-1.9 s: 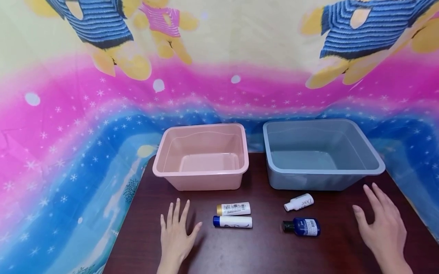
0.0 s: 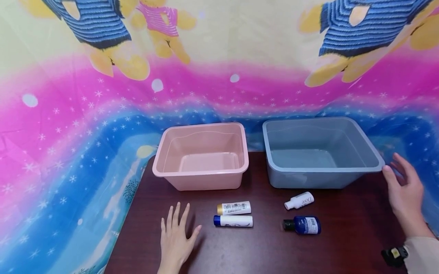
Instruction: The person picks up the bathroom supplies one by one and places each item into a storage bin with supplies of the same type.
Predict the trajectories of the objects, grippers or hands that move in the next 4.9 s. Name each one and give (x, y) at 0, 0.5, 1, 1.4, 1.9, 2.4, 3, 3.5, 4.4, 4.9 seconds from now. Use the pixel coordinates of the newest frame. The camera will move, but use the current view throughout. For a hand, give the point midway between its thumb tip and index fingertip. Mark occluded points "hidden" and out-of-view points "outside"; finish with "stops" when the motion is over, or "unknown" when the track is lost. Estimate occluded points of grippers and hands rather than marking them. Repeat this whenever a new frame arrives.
left hand: (196, 216) (197, 216) (204, 216) (209, 218) (216, 220) (231, 227) (251, 235) (272, 238) (293, 239) (302, 240)
right hand: (396, 161) (387, 160) (382, 160) stops

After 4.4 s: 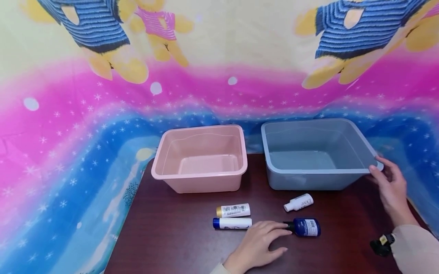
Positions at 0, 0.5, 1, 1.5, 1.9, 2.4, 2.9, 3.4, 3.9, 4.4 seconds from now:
left hand: (292, 241) (301, 242) (311, 246) (314, 238) (315, 232) (316, 230) (315, 229) (315, 228) (315, 232) (317, 234)

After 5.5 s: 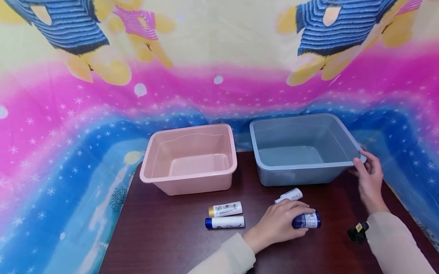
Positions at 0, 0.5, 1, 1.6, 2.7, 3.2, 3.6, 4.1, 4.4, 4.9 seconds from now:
dark blue bottle with black cap: (304, 221) (310, 213) (306, 198) (301, 184) (291, 163) (290, 157) (287, 153) (285, 151) (282, 153) (281, 154)
left hand: (314, 221) (321, 212) (317, 197) (312, 183) (301, 163) (300, 157) (298, 154) (294, 153) (290, 154) (289, 155)

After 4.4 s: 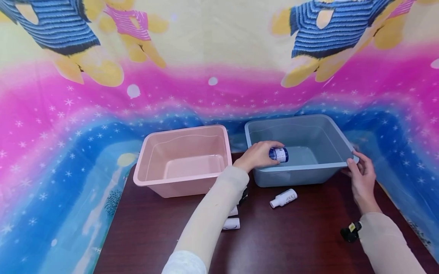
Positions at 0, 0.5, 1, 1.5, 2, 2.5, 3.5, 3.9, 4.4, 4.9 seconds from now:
dark blue bottle with black cap: (276, 155) (276, 155) (304, 157) stops
left hand: (285, 155) (283, 156) (282, 153) (284, 148) (285, 146) (285, 146) (293, 172) (296, 185) (297, 194) (295, 197)

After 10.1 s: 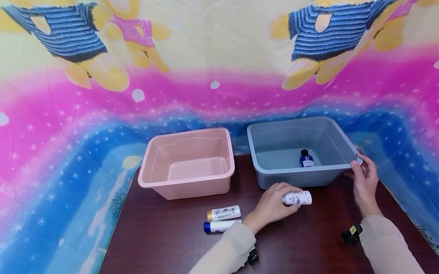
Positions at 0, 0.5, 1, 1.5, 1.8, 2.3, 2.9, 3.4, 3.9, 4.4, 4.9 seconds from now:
small white Dove bottle with white cap: (295, 199) (298, 195) (299, 189) (295, 180) (294, 177) (291, 170) (291, 165) (292, 161) (290, 157) (288, 157) (287, 154)
left hand: (304, 199) (307, 196) (307, 189) (304, 180) (302, 177) (299, 170) (299, 164) (300, 160) (298, 157) (296, 157) (295, 154)

